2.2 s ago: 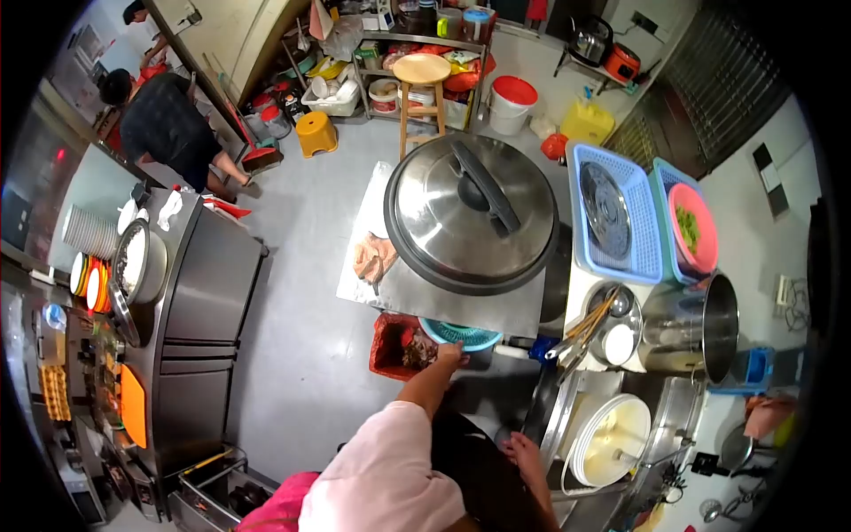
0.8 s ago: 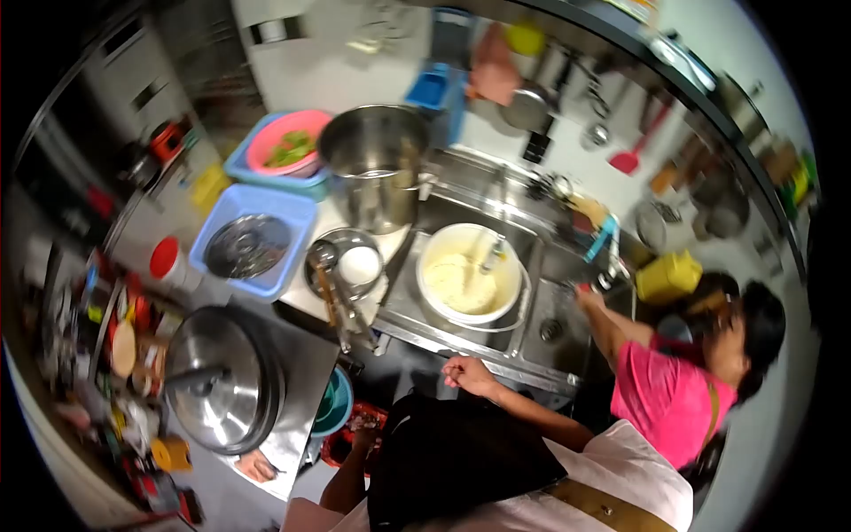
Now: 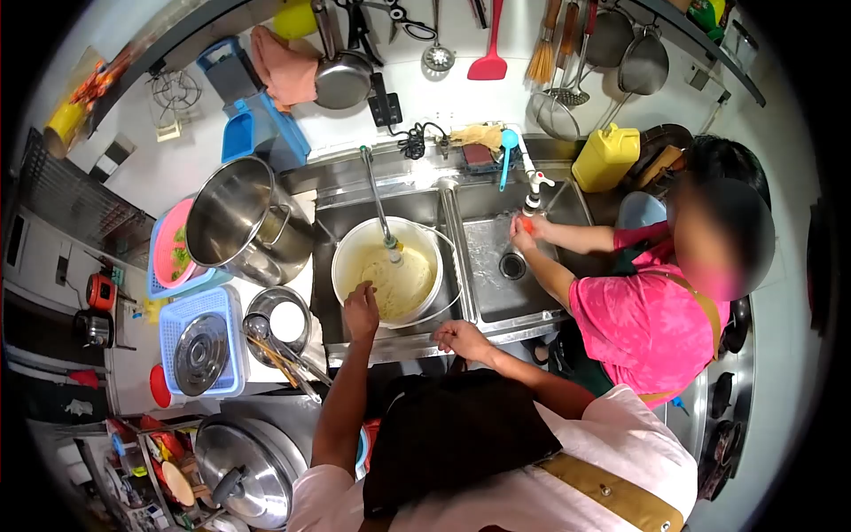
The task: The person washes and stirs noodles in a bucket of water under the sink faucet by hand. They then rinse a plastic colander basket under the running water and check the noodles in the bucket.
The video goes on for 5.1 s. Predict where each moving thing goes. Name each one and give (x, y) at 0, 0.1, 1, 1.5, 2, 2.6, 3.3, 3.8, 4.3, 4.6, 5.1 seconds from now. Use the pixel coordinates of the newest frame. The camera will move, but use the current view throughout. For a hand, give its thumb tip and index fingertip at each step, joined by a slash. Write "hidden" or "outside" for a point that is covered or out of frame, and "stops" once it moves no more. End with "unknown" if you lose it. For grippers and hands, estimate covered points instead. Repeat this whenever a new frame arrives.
right hand: (441, 336)/(437, 340) (441, 330)/(438, 334) (428, 298)/(421, 285) (426, 298)/(420, 290) stops

